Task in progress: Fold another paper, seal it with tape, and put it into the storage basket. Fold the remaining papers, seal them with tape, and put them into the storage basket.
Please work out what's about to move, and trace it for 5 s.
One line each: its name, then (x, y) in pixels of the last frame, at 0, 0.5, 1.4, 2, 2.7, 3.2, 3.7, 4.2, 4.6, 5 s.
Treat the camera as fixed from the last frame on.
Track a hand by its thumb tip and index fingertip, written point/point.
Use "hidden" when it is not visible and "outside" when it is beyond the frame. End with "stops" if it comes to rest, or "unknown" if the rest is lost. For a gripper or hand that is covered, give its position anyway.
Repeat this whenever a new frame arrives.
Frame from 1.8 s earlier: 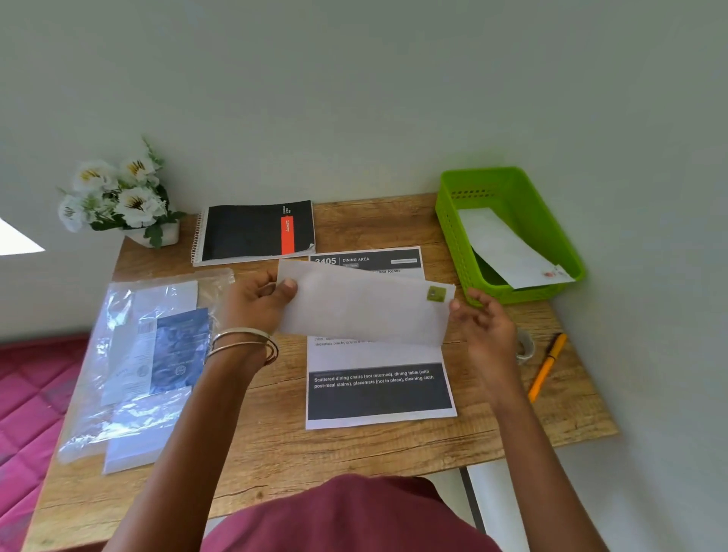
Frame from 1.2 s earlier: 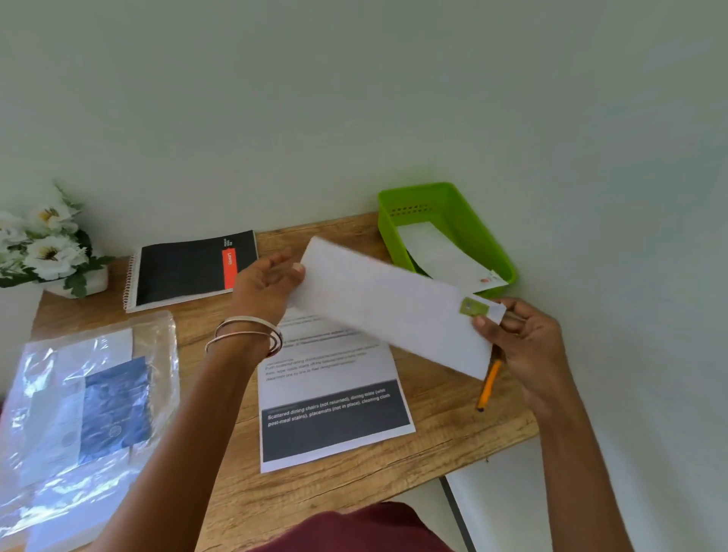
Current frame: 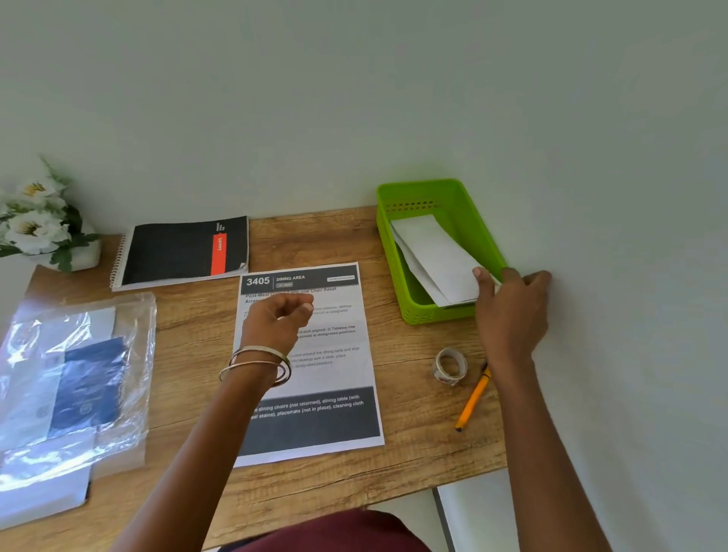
printed paper sheet: (307, 356) (304, 355) (292, 380) (295, 377) (291, 377) (284, 364) (280, 363) (279, 350) (283, 349) (286, 347)
left hand: (306, 305)/(312, 298) (242, 354)/(236, 330) (221, 373)/(194, 323) (215, 369)/(219, 340) (220, 371)/(223, 344) (220, 375)/(224, 349) (214, 367)/(220, 345) (222, 380)/(209, 336) (230, 399)/(222, 341) (231, 415)/(238, 384)
right hand: (485, 268)/(503, 280) (332, 354)/(353, 322) (321, 321)/(339, 289) (352, 334)/(326, 334) (304, 347)/(321, 325) (274, 408)/(275, 349) (295, 428)/(276, 407) (271, 387)/(286, 336) (300, 386)/(336, 332) (348, 400)/(326, 379)

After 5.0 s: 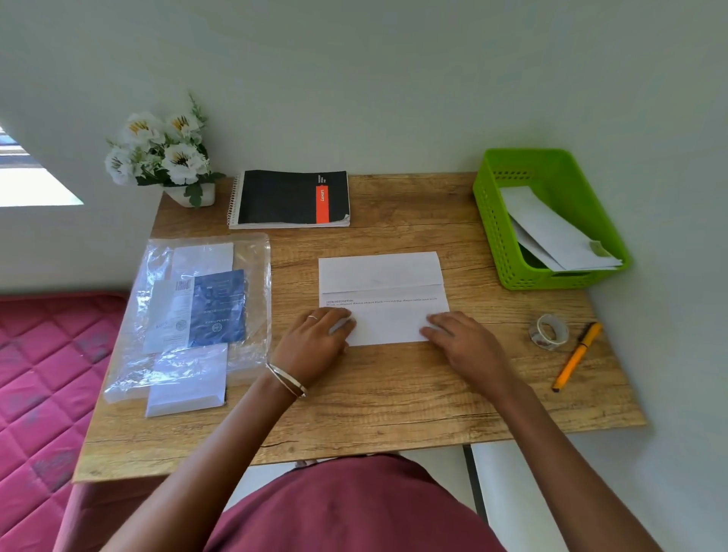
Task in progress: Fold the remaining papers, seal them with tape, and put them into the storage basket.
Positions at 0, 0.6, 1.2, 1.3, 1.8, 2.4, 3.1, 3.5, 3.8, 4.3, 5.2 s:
printed paper sheet: (383, 298) (383, 298) (382, 292) (382, 292) (374, 284) (378, 286) (378, 289) (377, 291) (378, 288) (389, 295) (396, 301)
left hand: (339, 350)/(347, 324) (350, 347)/(347, 319) (354, 339)/(350, 319) (355, 342)/(349, 319) (344, 323)/(351, 313) (325, 292)/(306, 262) (332, 299)/(337, 273) (349, 318)/(339, 275) (341, 308)/(339, 275) (337, 297)/(328, 289) (341, 322)/(336, 294)
right hand: (445, 352)/(428, 329) (443, 344)/(429, 326) (441, 338)/(424, 317) (439, 334)/(421, 315) (422, 310)/(416, 291) (435, 272)/(433, 283) (366, 301)/(377, 271) (408, 309)/(421, 274) (420, 297)/(427, 291) (441, 290)/(446, 286) (410, 316)/(412, 294)

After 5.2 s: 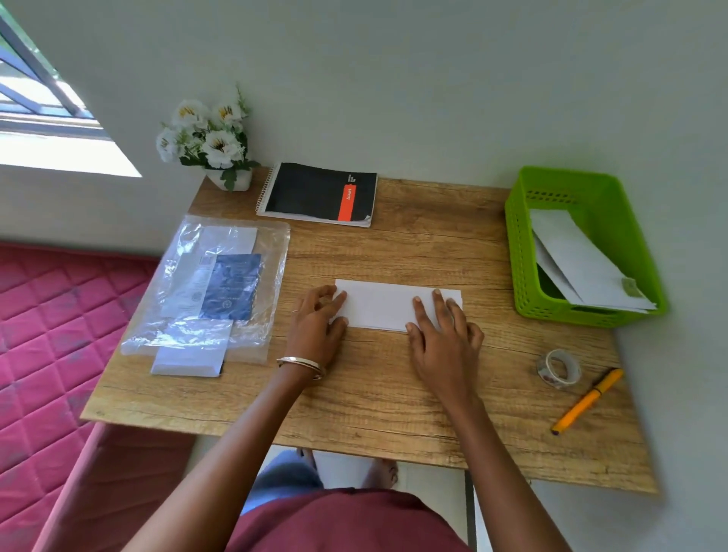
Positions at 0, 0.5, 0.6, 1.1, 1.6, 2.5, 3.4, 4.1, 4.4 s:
plain white envelope: (209, 297) (209, 297) (209, 297) (209, 297) (205, 299) (199, 290) (297, 313) (294, 328) (306, 328)
left hand: (342, 319)/(342, 291) (213, 348)/(220, 338) (181, 358)/(188, 346) (156, 371)/(166, 350) (162, 378)/(164, 336) (104, 302)/(117, 284) (285, 282)/(303, 274) (297, 286)/(314, 283) (300, 285)/(319, 280)
right hand: (411, 325)/(418, 304) (336, 331)/(341, 314) (279, 347)/(280, 331) (212, 364)/(223, 362) (193, 362)/(206, 365) (237, 257)/(207, 273) (345, 296)/(379, 261) (383, 324)/(378, 309) (383, 327)/(377, 305)

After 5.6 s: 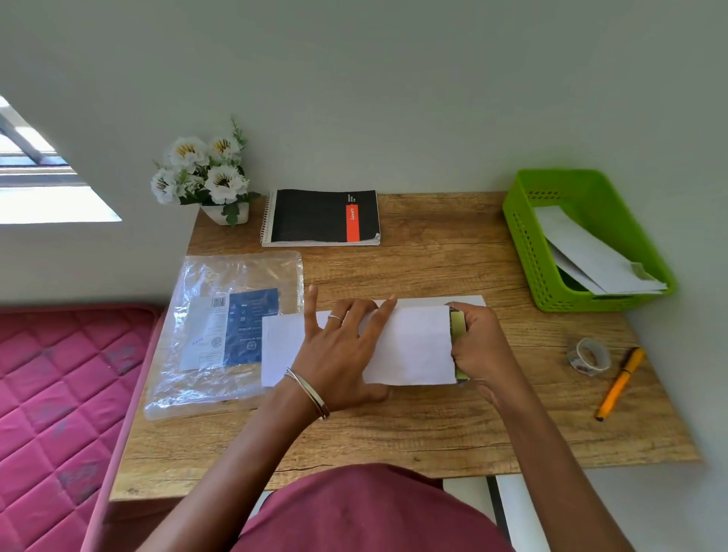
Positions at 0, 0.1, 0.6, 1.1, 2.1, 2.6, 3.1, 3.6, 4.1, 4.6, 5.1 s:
printed paper sheet: (421, 300) (421, 300) (437, 319) (433, 321) (514, 305) (484, 325) (488, 336) (457, 334) hidden hidden hidden
plain white envelope: (362, 347) (362, 349) (328, 332) (321, 336) (333, 340) (318, 336) (331, 338) (354, 345) (362, 352) (358, 358) (367, 362)
left hand: (392, 392)/(388, 296) (392, 392)/(388, 301) (364, 357)/(355, 284) (356, 361)/(343, 291) (375, 357)/(359, 283) (363, 353)/(349, 277) (374, 370)/(364, 286) (397, 378)/(389, 292) (408, 389)/(399, 296) (401, 393)/(389, 293) (405, 397)/(403, 310)
right hand: (426, 340)/(418, 321) (432, 340)/(421, 326) (464, 312)/(497, 312) (453, 319)/(475, 324) (589, 326)/(594, 312) (555, 337)/(561, 327) (553, 334)/(551, 317) (467, 326)/(468, 325) (455, 327)/(444, 319) (480, 332)/(468, 329) (445, 350)/(455, 337)

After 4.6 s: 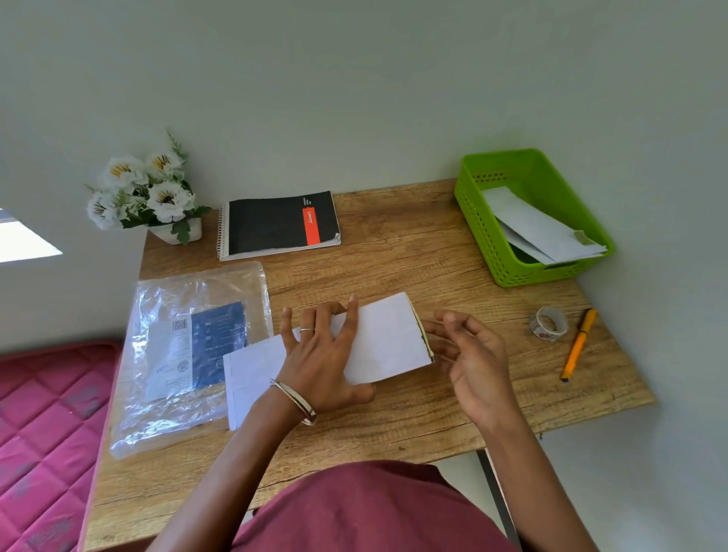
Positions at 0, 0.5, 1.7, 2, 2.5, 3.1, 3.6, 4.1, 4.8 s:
plain white envelope: (329, 359) (338, 361) (341, 271) (346, 290) (397, 326) (401, 330) stops
roll of patterned tape: (548, 324) (548, 324) (548, 324) (548, 324) (548, 324) (548, 324) (552, 323) (538, 314) (488, 305)
left hand: (377, 386)/(353, 290) (381, 389)/(368, 304) (301, 237)/(291, 227) (285, 270)/(271, 267) (321, 346)/(317, 350) (332, 360)/(323, 320) (430, 339)/(430, 319) (512, 328)/(507, 308) (484, 326)/(455, 266)
right hand: (444, 315)/(432, 314) (413, 338)/(422, 323) (401, 323)/(413, 305) (412, 326)/(427, 308) (459, 313)/(467, 294) (460, 317)/(476, 296) (553, 337)/(549, 314) (541, 332)/(540, 316) (501, 318)/(494, 302)

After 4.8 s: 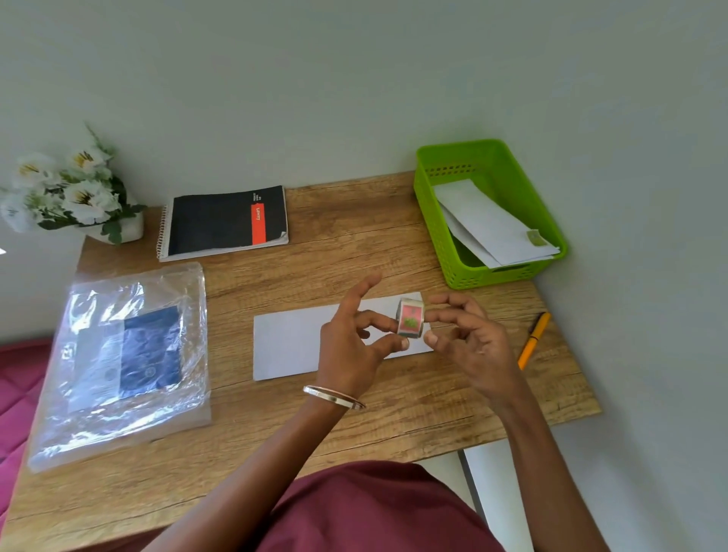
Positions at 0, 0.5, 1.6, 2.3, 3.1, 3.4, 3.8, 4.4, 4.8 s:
roll of patterned tape: (411, 319) (380, 323) (364, 328) (361, 332) (417, 323) (477, 322) (476, 320) (470, 318) (470, 318)
small piece of tape: hidden hidden hidden hidden (339, 319) (330, 316) (329, 319) (358, 327) (365, 325)
left hand: (411, 338)/(382, 274) (369, 334)/(357, 281) (359, 329)/(364, 314) (356, 330)/(355, 327) (328, 318)/(338, 323) (319, 316)/(330, 318) (320, 320)/(329, 320) (355, 328)/(353, 332) (351, 323)/(352, 318)
right hand: (424, 333)/(419, 314) (392, 342)/(393, 322) (370, 346)/(372, 337) (358, 352)/(359, 329) (419, 335)/(420, 325) (478, 334)/(480, 324) (475, 338)/(477, 323) (360, 310)/(352, 324) (374, 315)/(367, 318)

